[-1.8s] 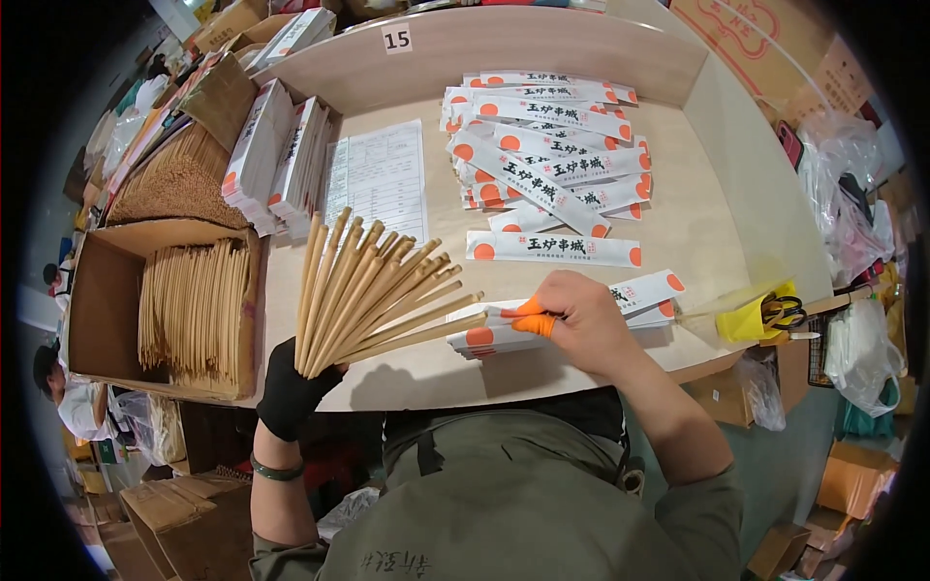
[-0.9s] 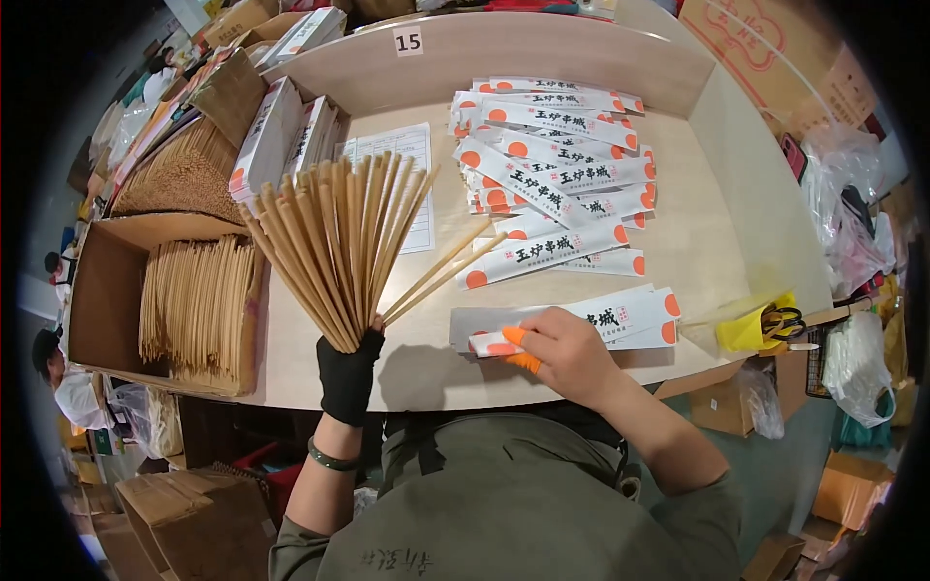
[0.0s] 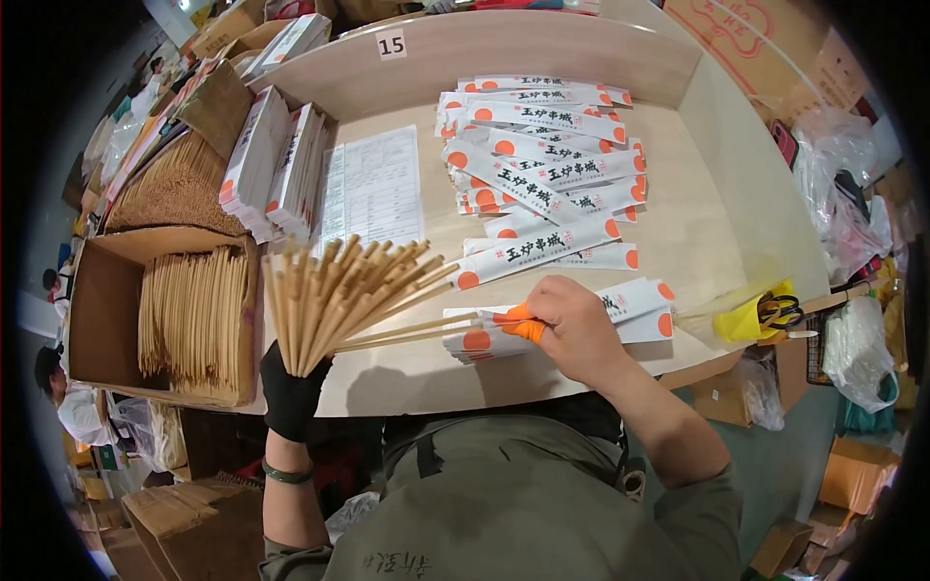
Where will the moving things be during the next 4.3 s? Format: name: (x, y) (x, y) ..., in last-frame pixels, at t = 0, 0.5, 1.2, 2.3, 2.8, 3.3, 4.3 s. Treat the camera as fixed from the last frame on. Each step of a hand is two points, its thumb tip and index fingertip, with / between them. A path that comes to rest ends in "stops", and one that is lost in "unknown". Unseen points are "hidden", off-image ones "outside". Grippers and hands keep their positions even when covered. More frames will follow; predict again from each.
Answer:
bunch of bamboo chopsticks: (337, 302) (287, 230) (327, 260) (347, 226) (324, 277) (363, 318) (331, 268)
white printed chopstick sleeve: (581, 309) (531, 298) (552, 269) (552, 269) (552, 269) (552, 269) hidden
white printed chopstick sleeve: hidden hidden (565, 317) (558, 323) (563, 323) (557, 314) (537, 256)
left hand: (327, 353)/(311, 333) (404, 314)/(401, 310) (357, 340)/(356, 338) (378, 308)/(377, 310) (343, 347)/(333, 347) (347, 364)/(335, 350) (363, 347)/(360, 350)
right hand: (514, 328)/(520, 316) (461, 349)/(460, 331) (513, 346)/(522, 336) (514, 356)/(504, 342) (514, 346)/(516, 339) (507, 333)/(512, 325) (509, 333)/(523, 327)

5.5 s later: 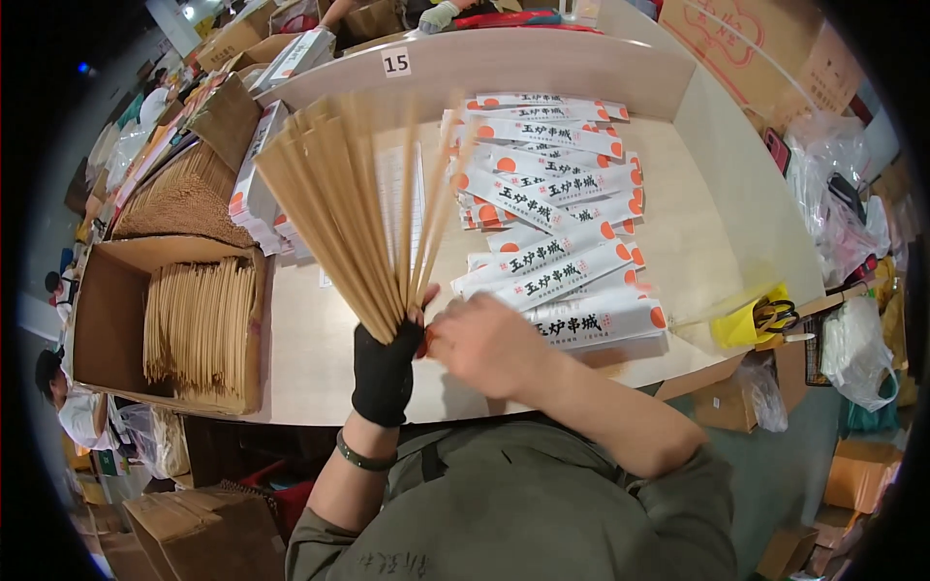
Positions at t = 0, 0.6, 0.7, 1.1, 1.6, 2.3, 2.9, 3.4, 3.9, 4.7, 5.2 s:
bunch of bamboo chopsticks: (356, 218) (332, 258) (331, 268) (321, 296) (327, 302) (370, 236) (329, 285) (346, 225) (327, 255) (332, 300) (321, 245)
white printed chopstick sleeve: hidden (560, 330) (567, 324) (576, 311) (577, 312) (547, 241) stops
white printed chopstick sleeve: hidden hidden hidden hidden hidden (561, 330) (585, 306) (542, 317) (518, 258) stops
white printed chopstick sleeve: hidden hidden hidden hidden hidden hidden hidden hidden (565, 340) (584, 313) (542, 276)
left hand: (408, 315)/(411, 304) (370, 337)/(371, 337) (361, 347)/(363, 347) (349, 376)/(348, 375) (339, 376)/(332, 371) (398, 321)/(397, 323) (359, 364)/(353, 363) (413, 331)/(417, 327) (369, 326)/(371, 326) (346, 372)/(339, 367) (387, 324)/(390, 322)
right hand: (458, 359)/(452, 339) (512, 366)/(514, 356) (511, 351)/(523, 344) (521, 322)/(536, 317) (522, 335)/(530, 324) (510, 367)/(505, 353) (521, 317)/(539, 314) (449, 371)/(454, 360) (515, 368)/(518, 363) (536, 331)/(543, 321) (497, 346)/(494, 321)

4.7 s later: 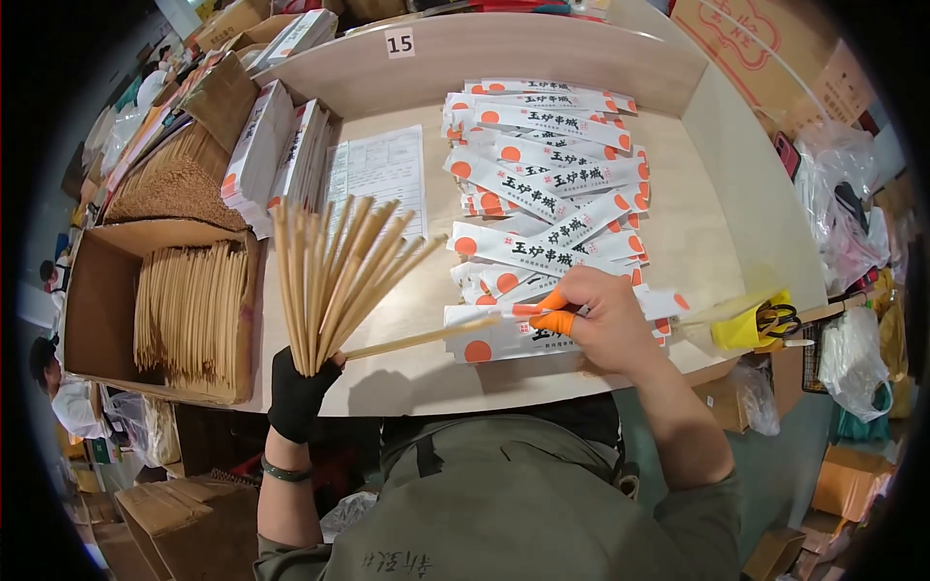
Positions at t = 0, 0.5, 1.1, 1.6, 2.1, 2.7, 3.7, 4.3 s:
bunch of bamboo chopsticks: (328, 283) (319, 226) (319, 264) (351, 224) (347, 237) (336, 280) (356, 219) (364, 246)
white printed chopstick sleeve: (593, 309) (552, 269) (552, 269) (552, 269) (552, 269) (552, 269) hidden hidden
white printed chopstick sleeve: hidden (560, 326) (587, 308) (547, 313) (557, 254) (557, 254) (557, 254) hidden
white printed chopstick sleeve: hidden hidden hidden hidden (567, 328) (570, 319) (556, 288) (557, 247)
left hand: (340, 359)/(333, 354) (385, 311)/(388, 309) (354, 346)/(353, 343) (406, 326)/(407, 325) (379, 321)/(381, 321) (353, 361)/(352, 357) (411, 299)/(433, 290) (403, 322)/(407, 322)
right hand: (541, 325)/(549, 315) (500, 338)/(498, 313) (524, 319)/(546, 317) (463, 358)/(463, 342) (509, 358)/(507, 350) (509, 343)/(509, 334) (464, 334)/(465, 325) (527, 361)/(507, 344)

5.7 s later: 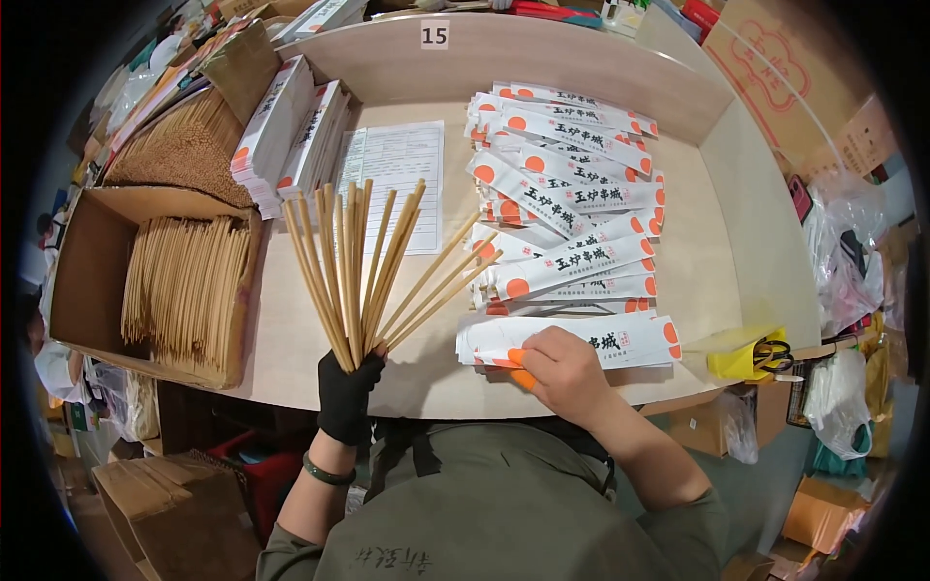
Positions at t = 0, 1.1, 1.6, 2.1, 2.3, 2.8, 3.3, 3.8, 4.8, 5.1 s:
bunch of bamboo chopsticks: (353, 273) (353, 215) (364, 247) (386, 302) (407, 328) (400, 282) (387, 199) (379, 218) (353, 293) (377, 274)
white printed chopstick sleeve: (575, 344) (556, 316) (586, 261) (586, 261) (586, 261) (586, 261) (586, 261) hidden hidden hidden
white printed chopstick sleeve: hidden hidden (583, 352) (607, 325) (615, 332) (614, 325) (561, 307) (580, 248) stops
white printed chopstick sleeve: hidden hidden hidden hidden hidden hidden hidden (580, 343) (597, 331) (583, 312)
left hand: (380, 350)/(378, 353) (411, 313)/(422, 312) (380, 325)/(386, 329) (369, 361)/(361, 351) (363, 368)/(354, 351) (366, 343)/(356, 338) (416, 316)/(423, 299) (388, 295)/(392, 296) (345, 355)/(338, 348) (366, 335)/(366, 324)
right hand: (516, 375)/(522, 360) (486, 347)/(491, 323) (530, 372)/(531, 363) (549, 323)/(565, 319) (550, 335)/(562, 326) (548, 328)/(558, 324) (491, 342)/(488, 324) (521, 376)/(516, 362) (528, 344)/(541, 338) (507, 344)/(508, 330)

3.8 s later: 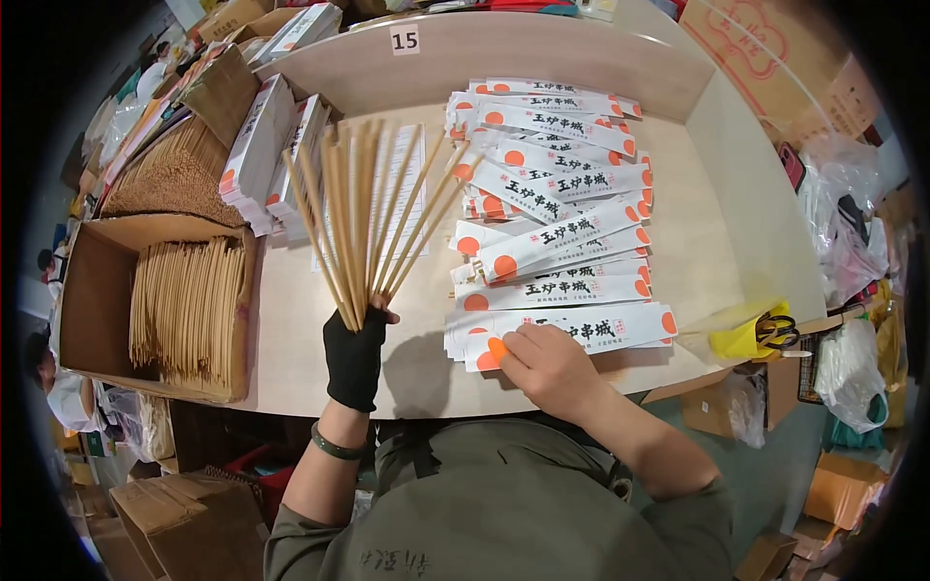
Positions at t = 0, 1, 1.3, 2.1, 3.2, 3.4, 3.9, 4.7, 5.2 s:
bunch of bamboo chopsticks: (363, 225) (346, 301) (365, 280) (354, 251) (405, 253) (430, 258) (337, 272) (347, 286) (321, 216)
white printed chopstick sleeve: (573, 333) (588, 319) (571, 301) (530, 243) (530, 243) (530, 243) (530, 243) (530, 243) hidden
white printed chopstick sleeve: hidden hidden hidden (596, 323) (542, 236) stops
white printed chopstick sleeve: hidden hidden hidden hidden (554, 325) (554, 327) (577, 321) (581, 315) (551, 266)
left hand: (377, 299)/(382, 300) (342, 361)/(335, 355) (358, 340)/(359, 329) (376, 331)/(375, 333) (423, 333)/(426, 326) (420, 335)/(422, 333) (356, 351)/(355, 350) (341, 366)/(338, 364) (383, 299)/(395, 294)
right hand: (515, 370)/(508, 356) (517, 337)/(531, 330) (495, 339)/(495, 325) (532, 342)/(539, 332) (521, 354)/(508, 330) (518, 361)/(508, 348) (512, 340)/(530, 335) (525, 338)/(540, 327) (487, 337)/(486, 306)

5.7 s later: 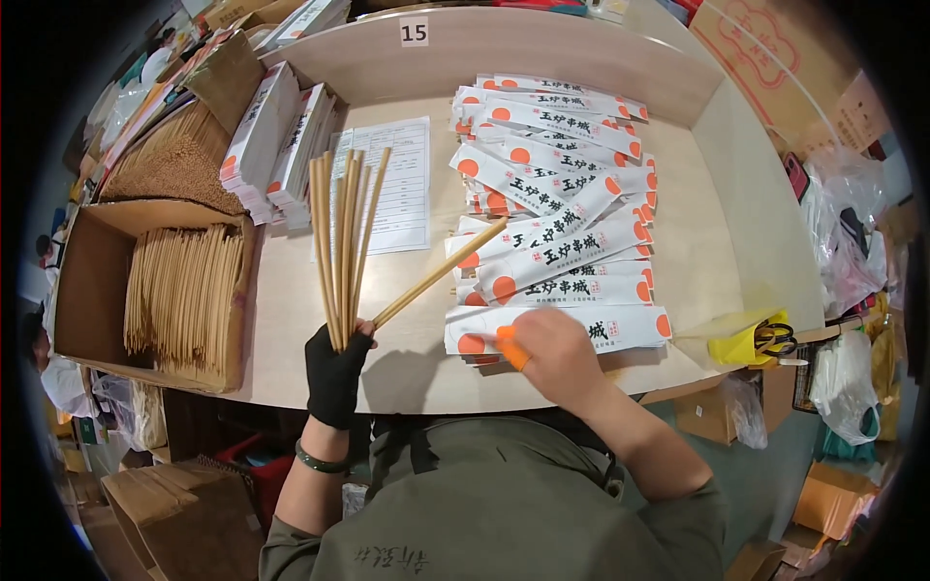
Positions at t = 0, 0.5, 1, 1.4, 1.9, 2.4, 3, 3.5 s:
bunch of bamboo chopsticks: (341, 247) (355, 283) (346, 223) (342, 252) (337, 292) (351, 242) (349, 260) (372, 307)
white printed chopstick sleeve: (570, 330) (579, 311) (565, 271) stops
white printed chopstick sleeve: hidden hidden (556, 329) (568, 326) (583, 308) (550, 222) stops
white printed chopstick sleeve: hidden hidden hidden hidden hidden (557, 324) (572, 321) (584, 303)
left hand: (365, 327)/(364, 327) (343, 354)/(341, 355) (363, 298)/(371, 305) (358, 321)/(365, 326) (336, 354)/(333, 356) (356, 306)/(356, 293) (354, 329)/(362, 327) (348, 359)/(347, 358)
right hand: (510, 347)/(518, 338) (524, 331)/(537, 322) (506, 352)/(496, 332) (508, 354)/(512, 344) (526, 321)/(536, 314) (495, 343)/(495, 320) (512, 331)/(528, 328) (527, 313)/(546, 309)

